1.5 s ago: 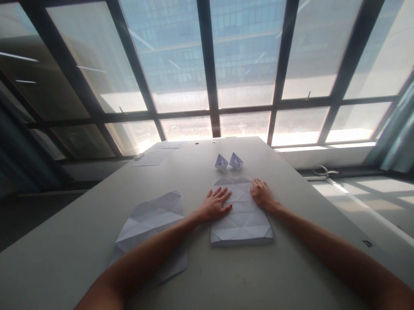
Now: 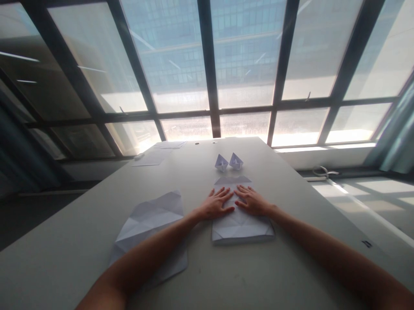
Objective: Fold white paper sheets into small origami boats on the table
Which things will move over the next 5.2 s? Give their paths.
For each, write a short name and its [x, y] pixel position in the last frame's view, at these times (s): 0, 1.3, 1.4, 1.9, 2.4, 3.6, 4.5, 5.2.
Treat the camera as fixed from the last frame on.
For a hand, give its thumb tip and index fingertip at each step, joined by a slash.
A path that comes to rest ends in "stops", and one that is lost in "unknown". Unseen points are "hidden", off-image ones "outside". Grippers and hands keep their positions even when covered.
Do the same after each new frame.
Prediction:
creased white paper sheet: [239, 210] [235, 204] [234, 203] [232, 195] [232, 190] [233, 202] stops
left hand: [235, 209]/[235, 192] [229, 197]/[232, 198] [229, 195]/[230, 197] [215, 180]/[216, 182] [216, 183]/[205, 172] [236, 205]/[236, 190] stops
right hand: [236, 203]/[233, 191] [238, 198]/[239, 198] [238, 195]/[241, 198] [244, 184]/[244, 180] [247, 183]/[246, 184] [232, 200]/[232, 189] [239, 198]/[236, 188] [237, 201]/[234, 190]

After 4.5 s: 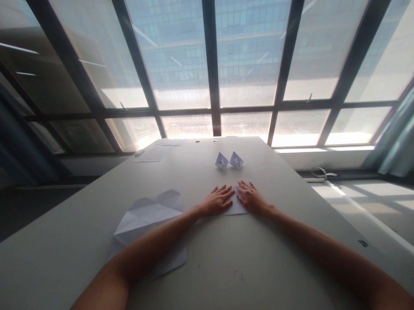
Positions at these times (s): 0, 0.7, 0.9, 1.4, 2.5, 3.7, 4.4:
right hand: [238, 196]/[235, 187] [236, 199]/[233, 188] [236, 199]/[232, 188] [243, 191]/[242, 182] [239, 194]/[240, 185] [242, 192]/[245, 183] [241, 192]/[237, 183]

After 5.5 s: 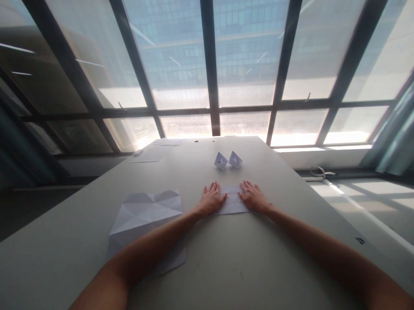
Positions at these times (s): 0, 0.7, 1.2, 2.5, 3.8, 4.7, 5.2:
left hand: [226, 194]/[220, 185] [231, 202]/[234, 191] [231, 200]/[234, 190] [231, 200]/[234, 190] [227, 196]/[232, 190] [233, 204]/[237, 194] [234, 207]/[240, 200]

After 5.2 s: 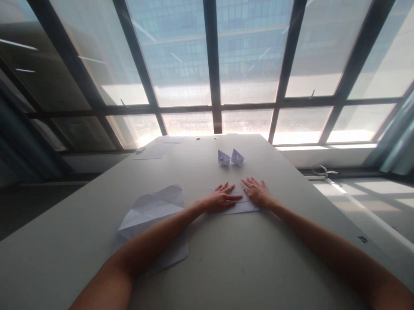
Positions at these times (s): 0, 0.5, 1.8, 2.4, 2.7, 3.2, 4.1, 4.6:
creased white paper sheet: [237, 201] [236, 200] [231, 201] [231, 202] [232, 201] [232, 201] [229, 198] [232, 196]
left hand: [236, 204]/[242, 198] [236, 202]/[235, 186] [230, 195]/[233, 185] [230, 195]/[234, 185] [229, 195]/[234, 186] [230, 195]/[230, 184] [224, 187]/[220, 177] [227, 190]/[234, 181]
right hand: [244, 189]/[242, 181] [239, 195]/[238, 184] [233, 202]/[229, 187] [234, 199]/[230, 188] [235, 198]/[230, 189] stops

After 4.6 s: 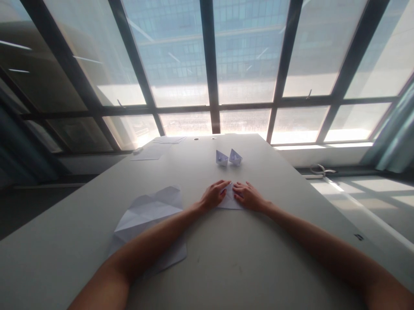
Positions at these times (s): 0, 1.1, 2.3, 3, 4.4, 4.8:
creased white paper sheet: [230, 196] [236, 199] [238, 200] [236, 199] [233, 193] [233, 191]
left hand: [225, 190]/[232, 181] [231, 200]/[238, 194] [233, 203]/[239, 194] [232, 205]/[240, 196] [232, 196]/[237, 191] [223, 188]/[226, 185]
right hand: [235, 196]/[230, 190] [238, 193]/[237, 196] [238, 191]/[237, 184] [239, 192]/[234, 193] [236, 197]/[232, 194] [243, 186]/[239, 182]

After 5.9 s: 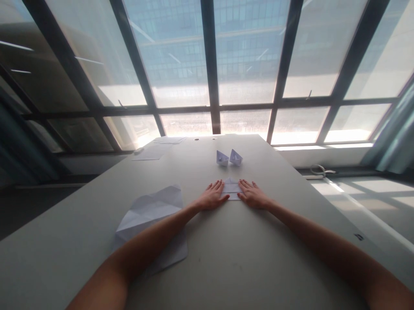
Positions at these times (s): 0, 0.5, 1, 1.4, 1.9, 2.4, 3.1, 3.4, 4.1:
left hand: [230, 196]/[225, 183] [230, 198]/[234, 188] [231, 199]/[237, 188] [231, 199]/[237, 189] [230, 199]/[234, 187] [230, 200]/[234, 187] [229, 193]/[232, 190] [223, 188]/[229, 187] [228, 197]/[232, 186]
right hand: [238, 194]/[238, 182] [239, 193]/[237, 183] [236, 197]/[230, 188] [236, 195]/[231, 188] [235, 198]/[231, 187] [236, 199]/[231, 187] [238, 193]/[234, 190] [244, 189]/[239, 187] [238, 192]/[236, 184]

